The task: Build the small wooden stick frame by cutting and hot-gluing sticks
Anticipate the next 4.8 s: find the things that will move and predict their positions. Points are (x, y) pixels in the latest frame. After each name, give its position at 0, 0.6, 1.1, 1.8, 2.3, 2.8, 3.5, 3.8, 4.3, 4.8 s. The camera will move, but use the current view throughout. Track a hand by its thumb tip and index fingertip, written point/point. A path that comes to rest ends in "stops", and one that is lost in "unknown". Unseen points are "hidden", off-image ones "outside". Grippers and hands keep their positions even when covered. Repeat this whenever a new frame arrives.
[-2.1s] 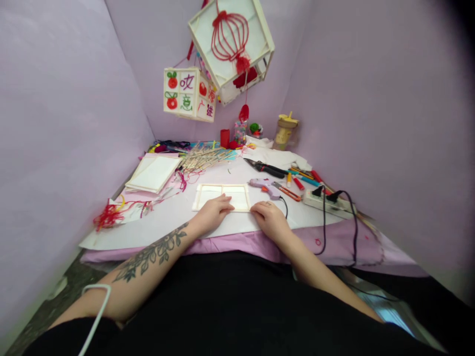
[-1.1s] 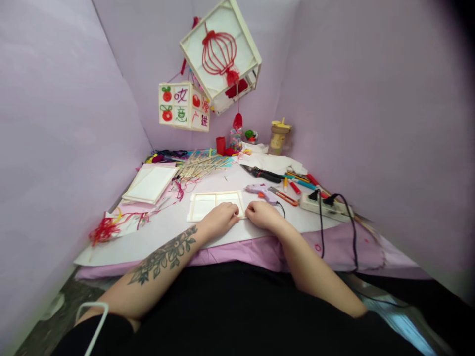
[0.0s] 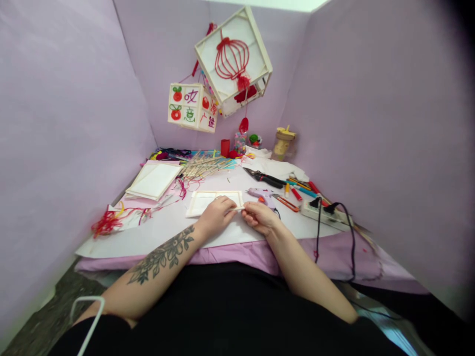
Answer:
white panel with wooden stick frame: (214, 202) (215, 201) (217, 201) (218, 200) (222, 194) (221, 193) (223, 193) (224, 193) (219, 204) (217, 202)
left hand: (235, 211)/(236, 211) (237, 211)/(237, 211) (237, 211)/(237, 211) (239, 214)/(239, 213) (247, 207)/(247, 212) (247, 210)/(246, 214) (245, 210)/(244, 215) (243, 208)/(243, 213) (231, 223)/(229, 225) (222, 220)/(220, 225)
right hand: (242, 206)/(244, 209) (243, 207)/(246, 208) (243, 207)/(244, 208) (244, 211)/(246, 210) (244, 211)/(245, 211) (242, 211)/(244, 212) (242, 212)/(244, 213) (242, 211)/(243, 212) (231, 220)/(235, 224) (225, 224)/(223, 226)

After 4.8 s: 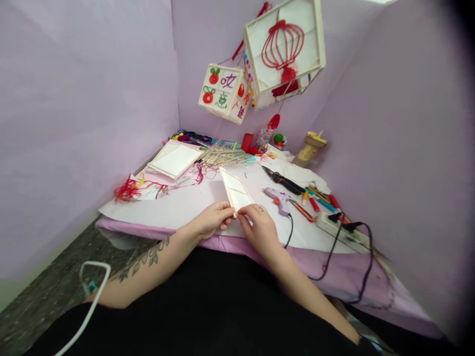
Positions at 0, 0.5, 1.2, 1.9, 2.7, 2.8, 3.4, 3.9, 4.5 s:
right hand: (241, 215)/(238, 217) (240, 208)/(235, 210) (238, 206)/(234, 210) (236, 209)/(235, 211) stops

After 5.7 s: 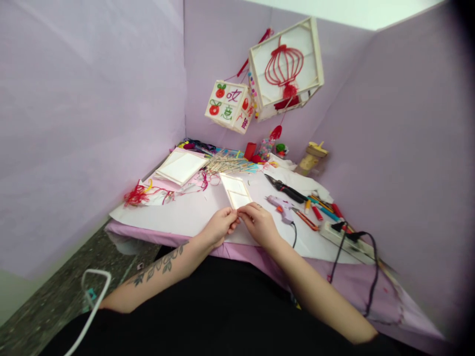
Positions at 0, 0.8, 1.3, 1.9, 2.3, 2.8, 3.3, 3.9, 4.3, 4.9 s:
white panel with wooden stick frame: (237, 192) (245, 196) (244, 202) (248, 203) (247, 202) (246, 202) (251, 207) (247, 209) stops
left hand: (241, 210)/(238, 219) (238, 212)/(235, 218) (236, 223)/(236, 227) (250, 221)/(252, 224) (249, 221)/(251, 224) (248, 221)/(251, 224) (229, 201)/(233, 201) (225, 219)/(223, 218) (224, 220)/(224, 221) (226, 221)/(225, 222)
right hand: (242, 212)/(237, 214) (241, 210)/(237, 213) (245, 221)/(245, 225) (257, 223)/(254, 227) (256, 221)/(252, 222) (254, 224)/(252, 222) (268, 220)/(263, 221) (267, 227)/(261, 220) (269, 231)/(265, 217) (254, 242)/(252, 225)

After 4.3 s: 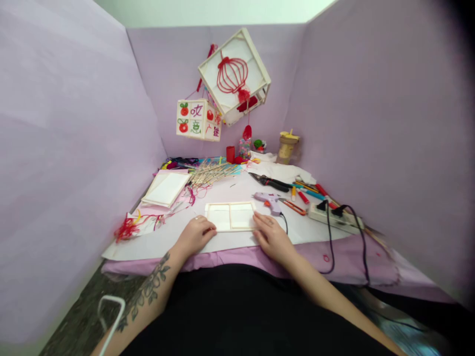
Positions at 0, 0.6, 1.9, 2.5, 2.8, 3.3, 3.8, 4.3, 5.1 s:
black pruning shears: (270, 182) (270, 182) (270, 182) (270, 182) (270, 182) (270, 182) (270, 182) (270, 182) (272, 158)
short wooden stick: hidden hidden (230, 208) (220, 224) (220, 226) (219, 228) (221, 227) hidden hidden
right hand: (258, 229)/(253, 217) (247, 244)/(242, 228) (234, 218)/(236, 220) (230, 226)/(228, 229) (231, 227)/(230, 231) (233, 230)/(232, 233) (236, 224)/(232, 228) (283, 182)/(279, 183) (277, 162)/(279, 164)

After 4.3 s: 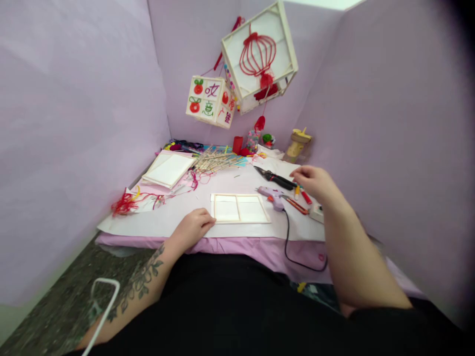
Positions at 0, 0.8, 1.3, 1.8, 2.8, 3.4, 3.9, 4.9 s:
black pruning shears: (275, 178) (282, 153) (282, 201) (258, 213) (252, 217) (249, 207) (270, 169) (274, 178)
short wooden stick: hidden hidden hidden (227, 193) (226, 194) (226, 189) (233, 199) (227, 216)
left hand: (214, 222)/(216, 224) (219, 214)/(221, 215) (237, 216)/(235, 219) (230, 191)/(233, 196) (227, 195)/(230, 201) (222, 189)/(224, 193) (226, 202)/(233, 200) (218, 216)/(226, 215)
right hand: (292, 178)/(287, 179) (288, 158)/(288, 161) (284, 218)/(283, 226) (261, 234)/(256, 218) (255, 237)/(256, 216) (251, 227)/(254, 224) (270, 173)/(278, 174) (238, 222)/(232, 221)

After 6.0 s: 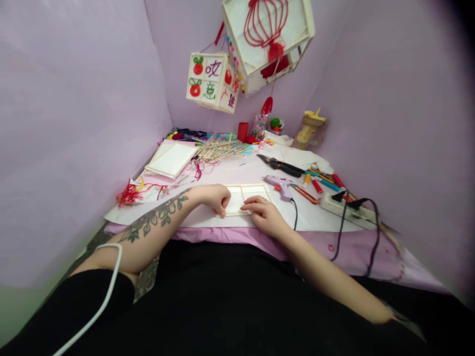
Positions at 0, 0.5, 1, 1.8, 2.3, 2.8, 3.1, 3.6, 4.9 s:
black pruning shears: (281, 165) (281, 165) (281, 165) (281, 165) (281, 165) (281, 165) (280, 165) (278, 155) (246, 199)
short wooden stick: (234, 208) hidden hidden hidden hidden hidden hidden hidden (213, 172)
left hand: (222, 218)/(222, 211) (222, 217)/(224, 207) (222, 216)/(225, 204) (218, 218)/(220, 216) (224, 220)/(221, 223) (215, 201)/(218, 203) (226, 208)/(228, 210) (231, 205)/(233, 207) (218, 169)/(210, 173)
right hand: (255, 215)/(240, 211) (251, 215)/(238, 215) (254, 219)/(237, 213) (250, 217)/(239, 214) (246, 216)/(238, 215) (293, 166)/(287, 165) (297, 166)/(295, 167) (284, 161)/(288, 161) (239, 222)/(236, 209)

